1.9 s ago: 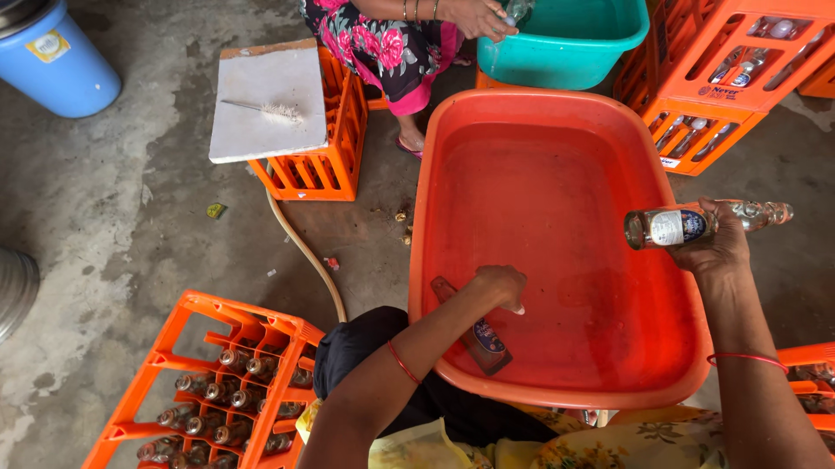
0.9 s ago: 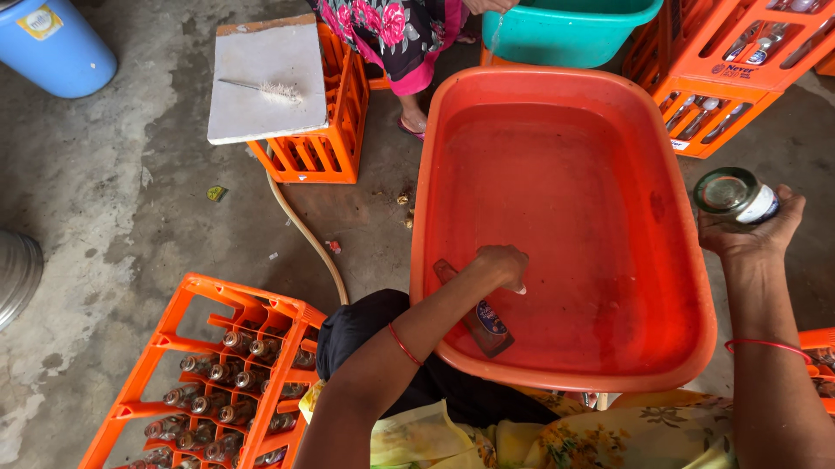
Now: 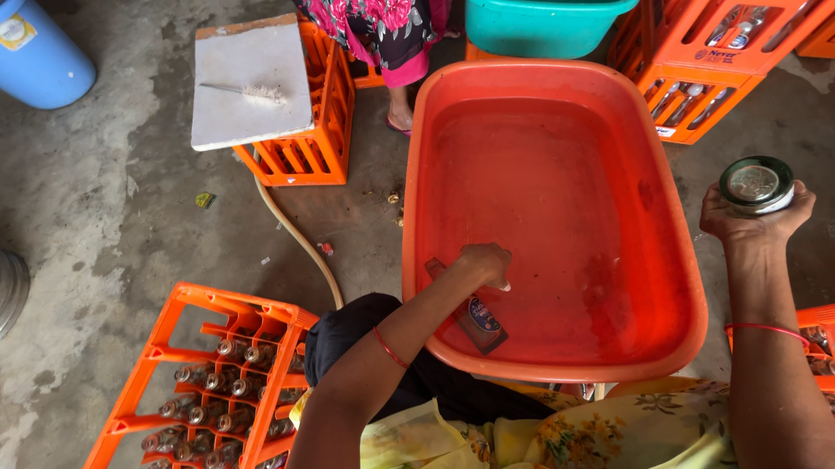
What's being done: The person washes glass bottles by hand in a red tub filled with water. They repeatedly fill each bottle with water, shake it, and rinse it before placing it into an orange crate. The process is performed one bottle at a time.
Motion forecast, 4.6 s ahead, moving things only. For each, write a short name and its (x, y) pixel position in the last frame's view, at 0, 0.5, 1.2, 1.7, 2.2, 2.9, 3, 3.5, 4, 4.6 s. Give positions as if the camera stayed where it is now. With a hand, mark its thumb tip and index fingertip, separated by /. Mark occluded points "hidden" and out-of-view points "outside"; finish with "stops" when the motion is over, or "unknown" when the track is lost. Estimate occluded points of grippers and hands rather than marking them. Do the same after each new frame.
clear glass bottle with blue and white label: (759, 190) (728, 190) (737, 175) (715, 195) (725, 194) (723, 196) (722, 195) (716, 198) stops
left hand: (506, 291)/(498, 265) (511, 301)/(507, 271) (504, 294)/(504, 263) (505, 287)/(505, 256) (502, 290)/(501, 259) (498, 298)/(506, 256) (498, 301)/(515, 247) (515, 321)/(520, 294) (502, 296)/(508, 262) (508, 298)/(511, 265)
right hand: (797, 186)/(766, 173) (766, 180)/(745, 179) (767, 150)/(743, 151) (759, 169)/(730, 169) (786, 183)/(752, 182) (781, 185)/(747, 179) (773, 189)/(736, 172) (757, 192)/(723, 172) (730, 161)/(707, 168) (757, 182)/(728, 179)

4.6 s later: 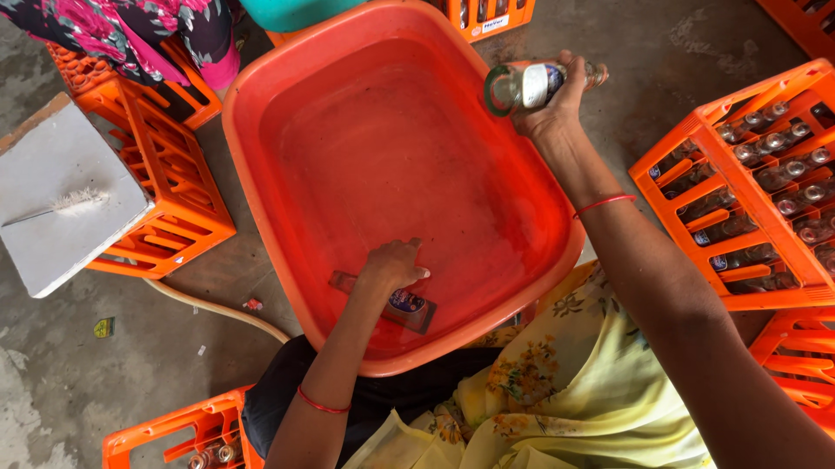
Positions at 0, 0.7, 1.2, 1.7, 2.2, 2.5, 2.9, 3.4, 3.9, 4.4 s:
clear glass bottle with blue and white label: (543, 83) (556, 66) (553, 41) (557, 40) (550, 76) (544, 77) (491, 103) (469, 208) (464, 205) (469, 219)
left hand: (427, 275)/(416, 240) (427, 279)/(416, 243) (440, 298)/(431, 261) (441, 290)/(430, 258) (440, 284)/(430, 247) (440, 284)/(431, 251) (441, 283)/(432, 249) (451, 277)/(450, 258) (451, 290)/(453, 264) (452, 291)/(450, 266)
right hand: (571, 51)/(547, 61) (546, 43)/(547, 46) (545, 25)/(555, 6) (558, 18)/(539, 8) (592, 40)/(559, 41) (588, 36)/(551, 39) (473, 84)/(479, 73) (460, 221)/(470, 201) (457, 218)/(468, 197) (450, 229)/(461, 202)

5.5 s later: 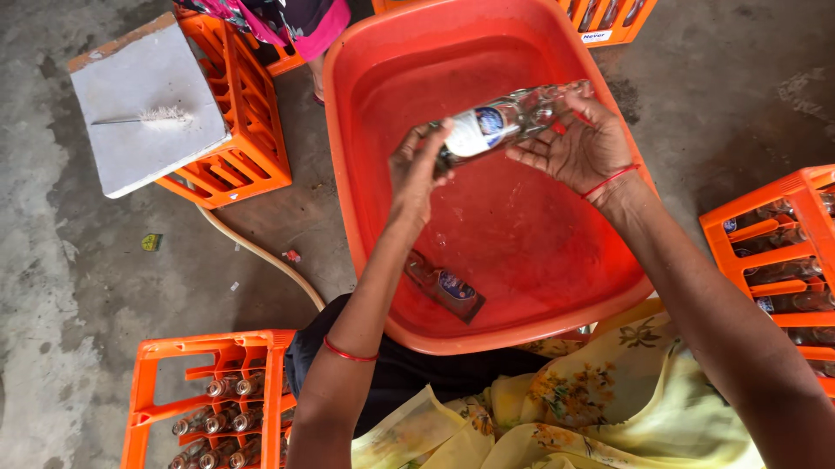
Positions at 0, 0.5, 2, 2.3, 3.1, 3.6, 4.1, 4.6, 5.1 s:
clear glass bottle with blue and white label: (509, 120) (482, 128) (461, 140) (454, 143) (459, 145) (457, 153) (475, 190) (469, 121) (452, 144)
left hand: (446, 125)/(445, 131) (416, 110)/(416, 122) (426, 119)/(423, 136) (434, 118)/(426, 141) (449, 136)/(438, 135) (482, 160)/(447, 123) (505, 204)/(465, 145) (384, 138)/(421, 140) (402, 132)/(412, 147)
right hand: (571, 94)/(532, 99) (553, 112)/(525, 113) (527, 146)/(507, 132) (522, 148)/(505, 141) (518, 162)/(509, 158) (516, 155)/(504, 155) (508, 134)/(481, 148) (540, 135)/(529, 84) (521, 135)/(503, 125)

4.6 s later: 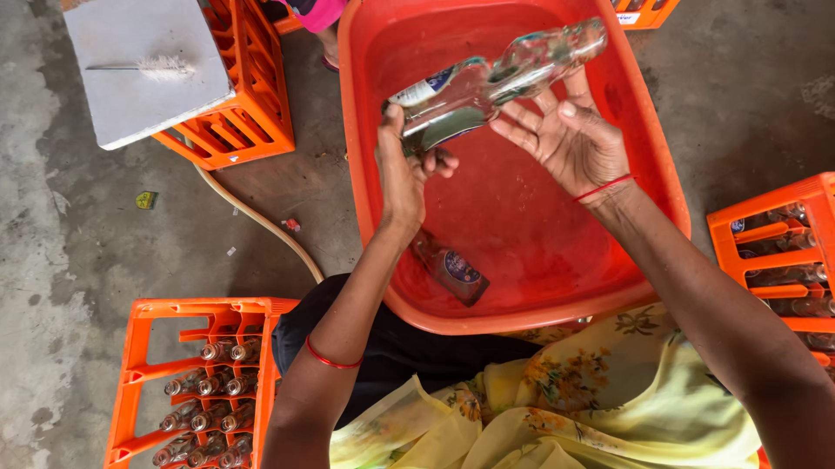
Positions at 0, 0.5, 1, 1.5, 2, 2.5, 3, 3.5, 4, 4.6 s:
clear glass bottle with blue and white label: (493, 86) (472, 111) (480, 123) (122, 362) (107, 417) (200, 376) (220, 348) (199, 355) stops
clear glass bottle with blue and white label: (449, 266) (449, 266) (449, 266) (449, 266) (460, 263) (472, 260) (485, 256) (491, 160) (531, 210) (562, 108)
left hand: (392, 103)/(431, 108) (413, 97)/(420, 116) (426, 138)/(388, 93) (162, 309)/(136, 310) (93, 408)/(88, 416) (188, 369)/(191, 368) (220, 338)/(207, 342) (184, 259)/(181, 232) (478, 253)/(477, 221) (538, 177)/(507, 130)
right hand: (562, 110)/(554, 52) (538, 110)/(518, 98) (508, 105)/(510, 77) (199, 324)/(147, 267) (462, 211)/(455, 165) (489, 227)/(485, 187) (470, 282)/(470, 236) (459, 191)/(466, 150) (510, 209)/(505, 188) (578, 91)/(603, 57)

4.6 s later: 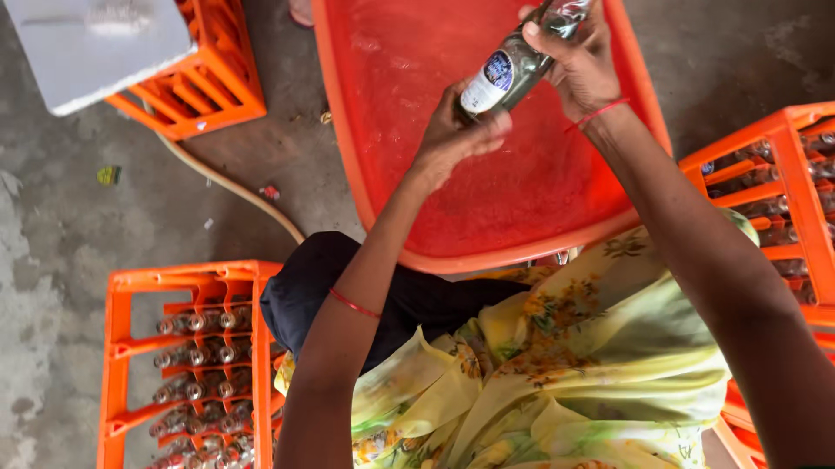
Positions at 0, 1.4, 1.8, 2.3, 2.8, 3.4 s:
clear glass bottle with blue and white label: (522, 59) (632, 52) (636, 38) (640, 40) (640, 31) (648, 21)
left hand: (499, 127)/(470, 83) (331, 116)/(291, 85) (333, 115)/(293, 87) (334, 113)/(297, 85) stops
right hand: (531, 33)/outside (708, 34)/(674, 20) (736, 29)/outside (749, 8)/outside (758, 2)/outside (739, 10)/outside

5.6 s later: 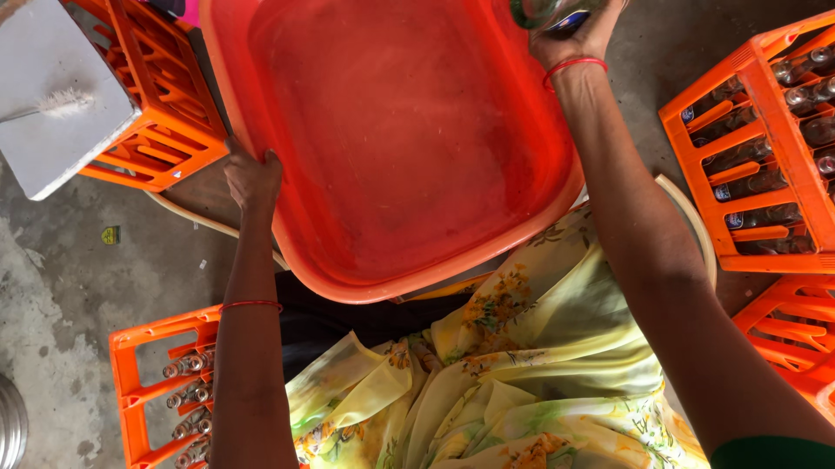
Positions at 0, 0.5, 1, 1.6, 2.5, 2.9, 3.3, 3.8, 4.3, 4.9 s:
clear glass bottle with blue and white label: (558, 10) (558, 8) (557, 4) (558, 8) (513, 17) outside outside (560, 3) outside outside

